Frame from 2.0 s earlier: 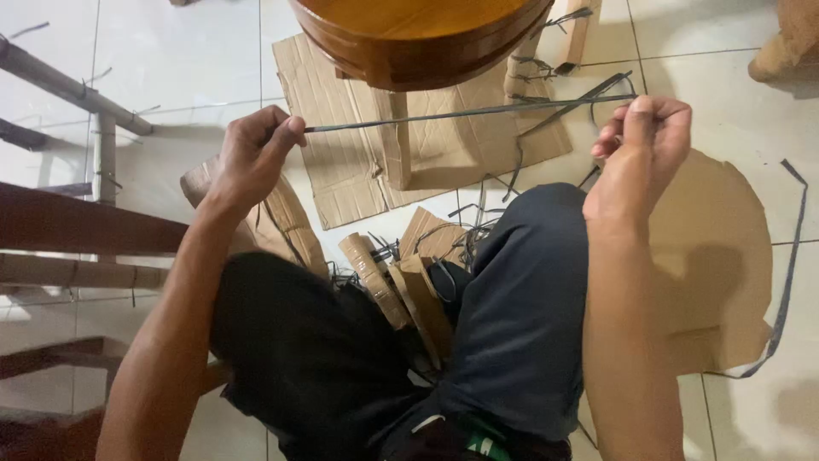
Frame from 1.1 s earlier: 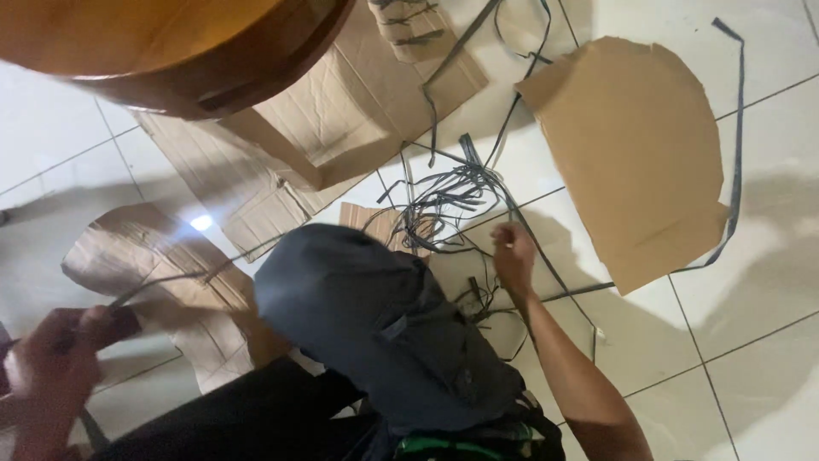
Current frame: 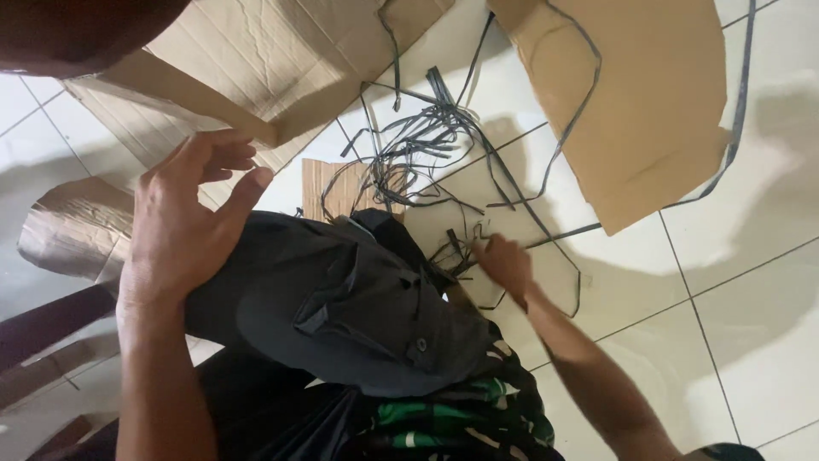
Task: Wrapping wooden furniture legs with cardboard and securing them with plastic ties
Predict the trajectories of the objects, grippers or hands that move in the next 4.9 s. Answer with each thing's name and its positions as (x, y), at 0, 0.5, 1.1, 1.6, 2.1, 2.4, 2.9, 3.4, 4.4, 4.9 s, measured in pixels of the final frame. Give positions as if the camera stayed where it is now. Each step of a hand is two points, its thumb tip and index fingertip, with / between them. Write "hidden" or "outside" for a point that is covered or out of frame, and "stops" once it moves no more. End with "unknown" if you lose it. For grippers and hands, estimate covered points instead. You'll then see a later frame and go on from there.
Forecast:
tangle of black plastic ties: (412, 147) (414, 162) (372, 119) (420, 126) (422, 155) (392, 153) (377, 156) (386, 170) (399, 163) (389, 181)
left hand: (267, 180)/(243, 143) (255, 186)/(231, 147) (265, 225)/(263, 215) (427, 222)/(394, 192) (404, 226)/(405, 222) (371, 232)/(375, 228) (313, 198)/(322, 188) (298, 199)/(308, 186) (276, 201)/(281, 183) (262, 194)/(278, 182)
right hand: (471, 242)/(483, 251) (428, 176)/(426, 169) (406, 114)/(413, 102) (508, 77)/(513, 63) outside (406, 152)/(397, 144) (391, 156)/(397, 134) (371, 153)/(371, 150) (438, 78)/(426, 85) (394, 108)/(388, 86)

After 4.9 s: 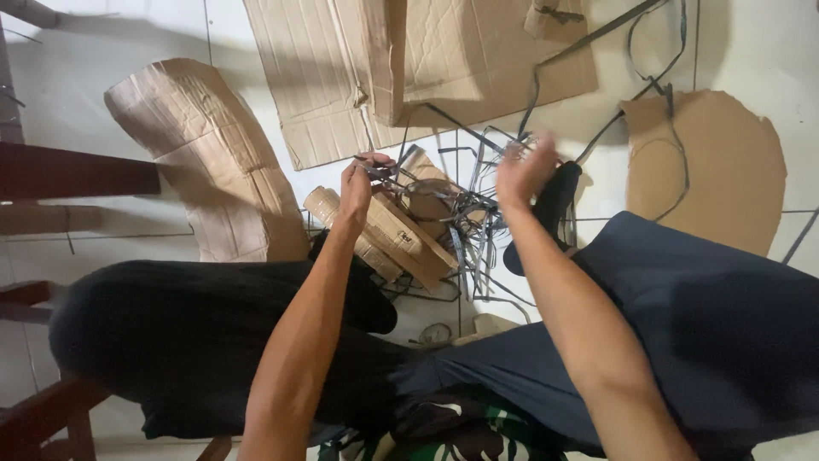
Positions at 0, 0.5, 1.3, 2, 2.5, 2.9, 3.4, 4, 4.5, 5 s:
short black plastic tie: hidden (441, 150) (457, 43) (392, 8) outside (383, 21) (403, 72) stops
left hand: (370, 158)/(389, 156) (400, 195)/(405, 173) (386, 70)/(342, 9) (414, 48)/outside outside (337, 30)/(351, 17) (351, 108)/(360, 98) (397, 119)/(398, 116) (385, 65)/(400, 51) (396, 54)/(391, 92)
right hand: (515, 151)/(524, 133) (460, 147)/(455, 154) (455, 40)/(452, 43) (375, 46)/(392, 36) (381, 56)/(402, 55) (435, 60)/(430, 41) (434, 69)/(428, 54) (405, 74)/(405, 74) (402, 71)/(394, 73) (412, 76)/(404, 69)

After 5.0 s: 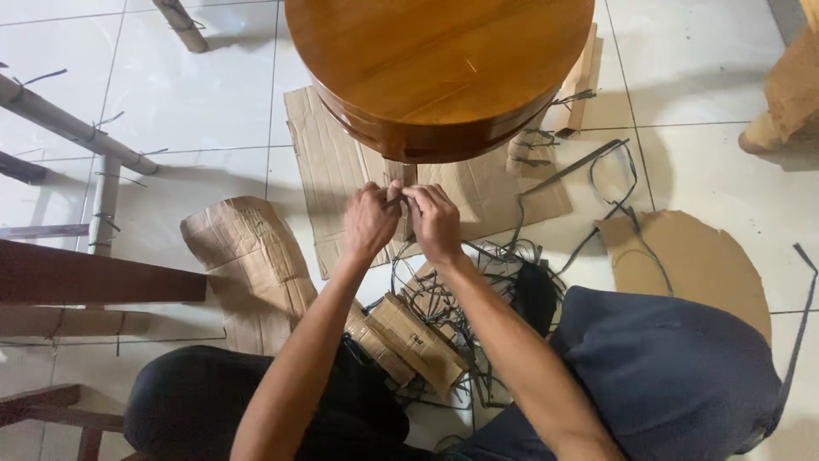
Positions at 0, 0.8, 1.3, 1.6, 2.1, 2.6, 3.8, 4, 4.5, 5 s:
short black plastic tie: (399, 195) (396, 175) (404, 179) (403, 175) (394, 180) (407, 177) (402, 188) (402, 185) stops
left hand: (399, 183)/(396, 208) (354, 177)/(364, 179) (356, 171)/(366, 182) (354, 165)/(366, 174) (348, 169)/(358, 175) (403, 185)/(398, 188) stops
right hand: (410, 197)/(404, 192) (447, 176)/(434, 179) (452, 172)/(445, 170) (433, 177)/(447, 164) (423, 181)/(419, 190) (423, 177)/(417, 182) (408, 200)/(406, 207) (409, 192)/(404, 198) (408, 183)/(404, 190) (409, 181)/(407, 196)

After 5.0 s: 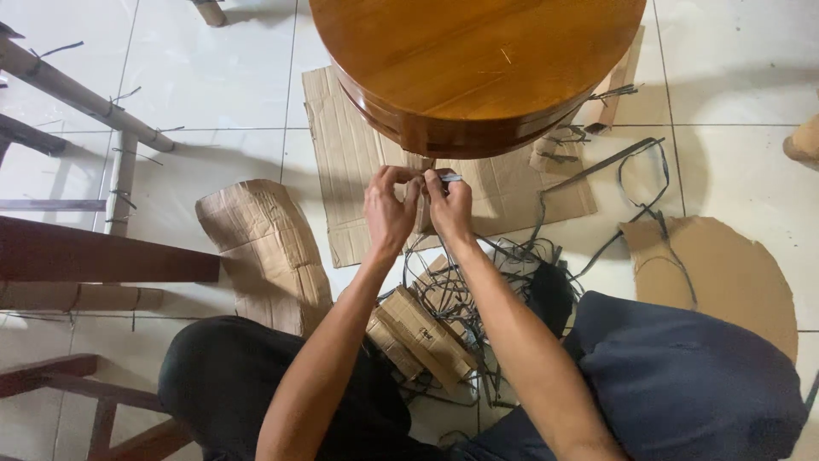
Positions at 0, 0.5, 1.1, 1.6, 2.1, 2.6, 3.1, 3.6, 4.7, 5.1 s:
tangle of black plastic ties: (486, 292) (486, 292) (477, 296) (456, 300) (460, 294) (460, 294) (460, 294) (460, 294) (488, 265) (488, 259)
short black plastic tie: (425, 177) (425, 170) (408, 176) stops
black plastic strip scrap: hidden hidden hidden hidden hidden (459, 256) (492, 178) (500, 209) hidden hidden
folded cardboard piece: (429, 336) (429, 336) (444, 367) (447, 358) (453, 366) (448, 361) (444, 351) stops
left hand: (418, 179)/(416, 177) (403, 168)/(398, 164) (435, 320)/(429, 315) (422, 287)/(422, 282) (463, 344)/(460, 341) (449, 327)/(451, 319) (407, 299)/(402, 295) (396, 276)/(398, 277) (403, 270)/(395, 255) (414, 284)/(408, 272)
right hand: (429, 174)/(426, 190) (472, 170)/(459, 172) (445, 282)/(446, 270) (497, 246)/(492, 244) (468, 248)/(474, 220) (442, 271)/(441, 267) (465, 188)/(468, 182) (548, 182)/(571, 173) (500, 243)/(500, 248) (471, 270)/(480, 273)

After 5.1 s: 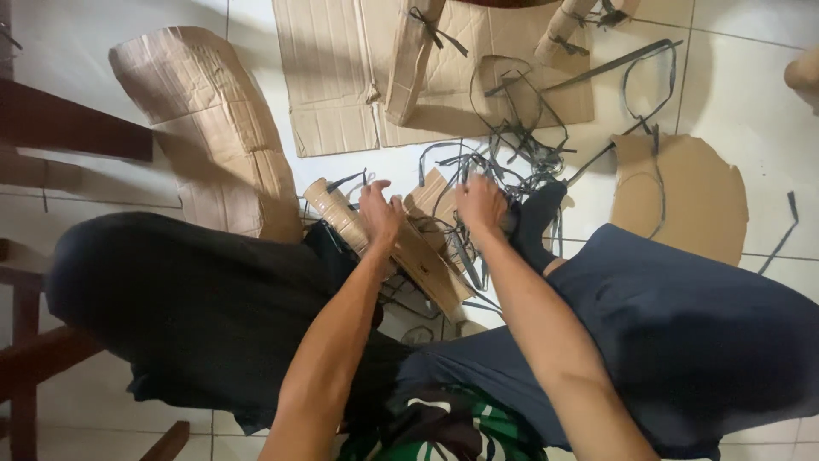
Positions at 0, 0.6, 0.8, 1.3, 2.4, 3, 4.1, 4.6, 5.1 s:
tangle of black plastic ties: (496, 179) (521, 173) stops
short black plastic tie: hidden (456, 161) (484, 134) (455, 84) (409, 105) (420, 85) (423, 92) (421, 105) (420, 104)
left hand: (395, 200)/(390, 186) (394, 196)/(391, 183) (396, 184)/(395, 175) (386, 51)/outside (393, 107)/(392, 110) (413, 122)/(416, 121) (417, 79)/(416, 103) (391, 76)/(395, 82) (378, 79)/(382, 82)
right hand: (460, 190)/(468, 195) (458, 157)/(460, 159) (505, 124)/(506, 125) (454, 76)/(450, 74) (432, 95)/(431, 94) (433, 81)/(432, 80) (426, 96)/(422, 93) (444, 81)/(438, 85) (470, 85)/(458, 87)

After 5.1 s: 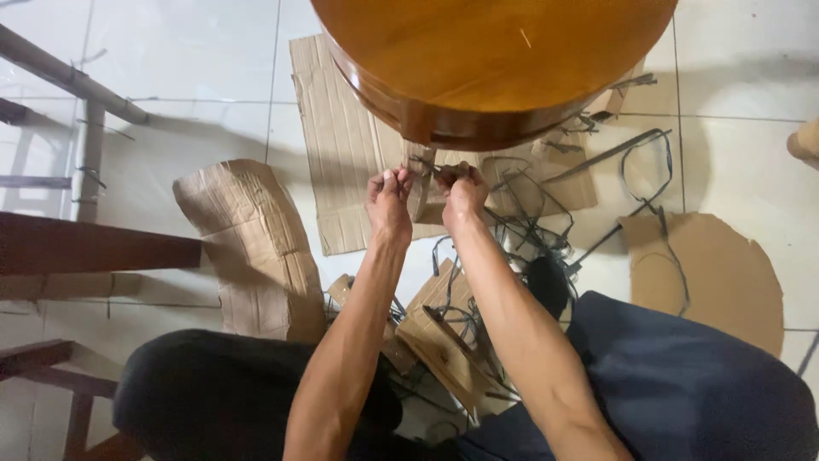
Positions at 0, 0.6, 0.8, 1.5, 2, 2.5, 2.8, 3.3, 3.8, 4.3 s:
left hand: (386, 171)/(390, 173) (389, 167)/(393, 169) (393, 171)/(395, 175) (409, 174)/(406, 177) (418, 182)/(413, 184) (416, 181)/(415, 186) (417, 179)/(415, 188) (414, 181)/(413, 187) (414, 182)/(413, 182) (423, 181)/(423, 176)
right hand: (469, 164)/(458, 167) (432, 174)/(437, 171) (436, 173)/(428, 181) (435, 175)/(429, 178) (443, 180)/(431, 181) (424, 193)/(416, 198) (417, 191)/(417, 197) (415, 190)/(419, 197) (426, 182)/(422, 188) (431, 172)/(423, 183)

